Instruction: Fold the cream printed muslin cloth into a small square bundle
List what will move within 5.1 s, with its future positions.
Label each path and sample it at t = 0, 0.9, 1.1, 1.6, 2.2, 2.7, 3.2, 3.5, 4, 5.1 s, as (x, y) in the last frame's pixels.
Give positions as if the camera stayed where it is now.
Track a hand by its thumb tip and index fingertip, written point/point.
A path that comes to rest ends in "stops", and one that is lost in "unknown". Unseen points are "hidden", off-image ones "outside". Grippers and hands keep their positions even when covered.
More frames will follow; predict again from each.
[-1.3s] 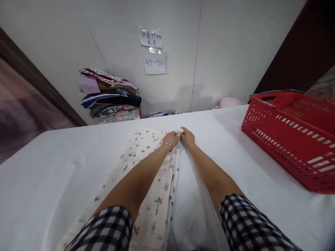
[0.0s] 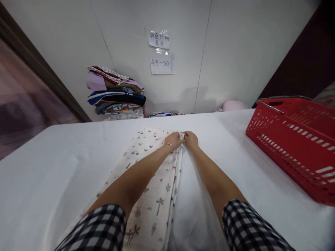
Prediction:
left hand: (183, 140)/(179, 138) (182, 142)/(181, 141) (181, 140)/(180, 138) (148, 148)/(146, 142) (177, 159)/(173, 159) (175, 160)/(175, 161) (180, 160)/(178, 162) (179, 156)/(176, 158) (178, 156)/(177, 158) (152, 173)/(153, 166)
right hand: (186, 135)/(183, 133) (184, 134)/(183, 137) (182, 133)/(183, 136) (183, 134)/(183, 135) (183, 134)/(184, 134) (183, 134)/(183, 134) (183, 134)/(183, 134) (183, 134)/(183, 134) (183, 134)/(183, 134) (180, 148)/(177, 144)

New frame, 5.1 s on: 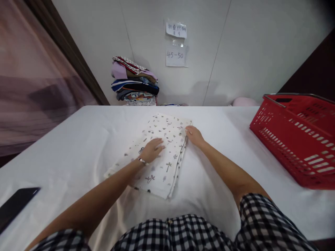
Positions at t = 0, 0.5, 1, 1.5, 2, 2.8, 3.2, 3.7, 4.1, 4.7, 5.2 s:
cream printed muslin cloth: (159, 143) (157, 149) (154, 151) (152, 152) (146, 154) (146, 150) (147, 150) (146, 150) (146, 150) (147, 148) (147, 146)
left hand: (163, 146)/(164, 142) (138, 157)/(137, 148) (122, 162)/(117, 157) (114, 157)/(111, 154) (120, 158)/(116, 154) (172, 159)/(169, 158) (170, 158)/(169, 158) (170, 157)/(169, 158) (160, 147)/(159, 143) (163, 142)/(160, 135) (164, 136)/(160, 131)
right hand: (186, 131)/(184, 128) (176, 154)/(174, 147) (163, 185)/(161, 171) (157, 201)/(149, 191) (125, 225)/(124, 203) (181, 157)/(182, 154) (176, 159)/(176, 159) (174, 156)/(175, 158) (173, 156)/(173, 158) (175, 154)/(175, 154) (176, 149)/(176, 149)

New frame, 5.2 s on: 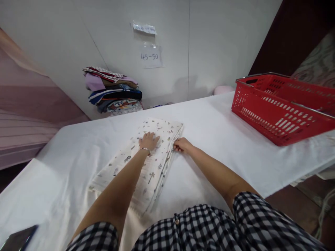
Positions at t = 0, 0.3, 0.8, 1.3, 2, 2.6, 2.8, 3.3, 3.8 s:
left hand: (159, 137)/(154, 133) (159, 135)/(153, 131) (160, 128)/(155, 125) (159, 125)/(154, 122) (160, 122)/(154, 119) (165, 121)/(161, 118) (178, 126)/(175, 126) (181, 136)/(178, 133) (143, 163)/(140, 157)
right hand: (173, 145)/(173, 145) (175, 143)/(177, 143) (177, 136)/(179, 136) (178, 133)/(179, 132) (180, 128)/(182, 128) (184, 125)/(184, 125) (182, 122)/(183, 126) (181, 126)/(182, 127) (181, 125)/(183, 126)

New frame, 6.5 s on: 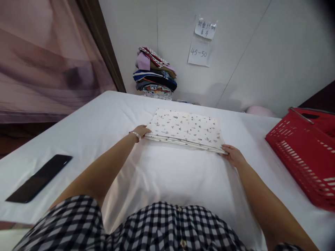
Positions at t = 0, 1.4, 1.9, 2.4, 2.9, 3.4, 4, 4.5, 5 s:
left hand: (153, 129)/(151, 128) (177, 141)/(177, 141) (178, 144)/(178, 141) (177, 140)/(177, 140) (184, 144)/(183, 146) (186, 144)/(185, 147) (188, 144)/(186, 145) (175, 143)/(176, 145) (170, 144)/(171, 145)
right hand: (220, 147)/(223, 145) (197, 144)/(194, 144) (196, 147)/(194, 146) (197, 144)/(195, 144) (197, 142)/(195, 143) (196, 144)/(194, 144) (194, 146)/(191, 143) (194, 146)/(192, 145) (194, 147)/(192, 146)

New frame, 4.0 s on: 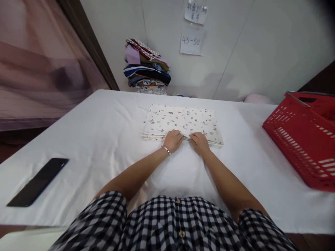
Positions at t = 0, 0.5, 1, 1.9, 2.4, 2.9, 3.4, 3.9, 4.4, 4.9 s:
left hand: (184, 138)/(182, 140) (171, 138)/(172, 140) (166, 140)/(167, 140) (142, 132)/(141, 135) (143, 133)/(141, 134) (142, 134)/(142, 135) (145, 134)/(143, 134) (146, 133)/(142, 131) (146, 133)/(141, 131) (145, 134)/(142, 134)
right hand: (190, 139)/(187, 137) (190, 140)/(188, 139) (191, 141)/(188, 140) (218, 137)/(221, 141) (219, 137)/(221, 141) (219, 138)/(222, 143) (219, 138)/(221, 141) (220, 136)/(221, 135) (220, 140)/(217, 141) (222, 139)/(223, 142)

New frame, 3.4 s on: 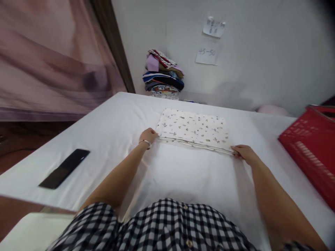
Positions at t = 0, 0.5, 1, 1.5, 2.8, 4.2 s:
right hand: (230, 146)/(232, 149) (231, 145)/(232, 143) (230, 148)/(227, 149) (233, 148)/(233, 151) (229, 148)/(232, 151) (209, 149)/(207, 151)

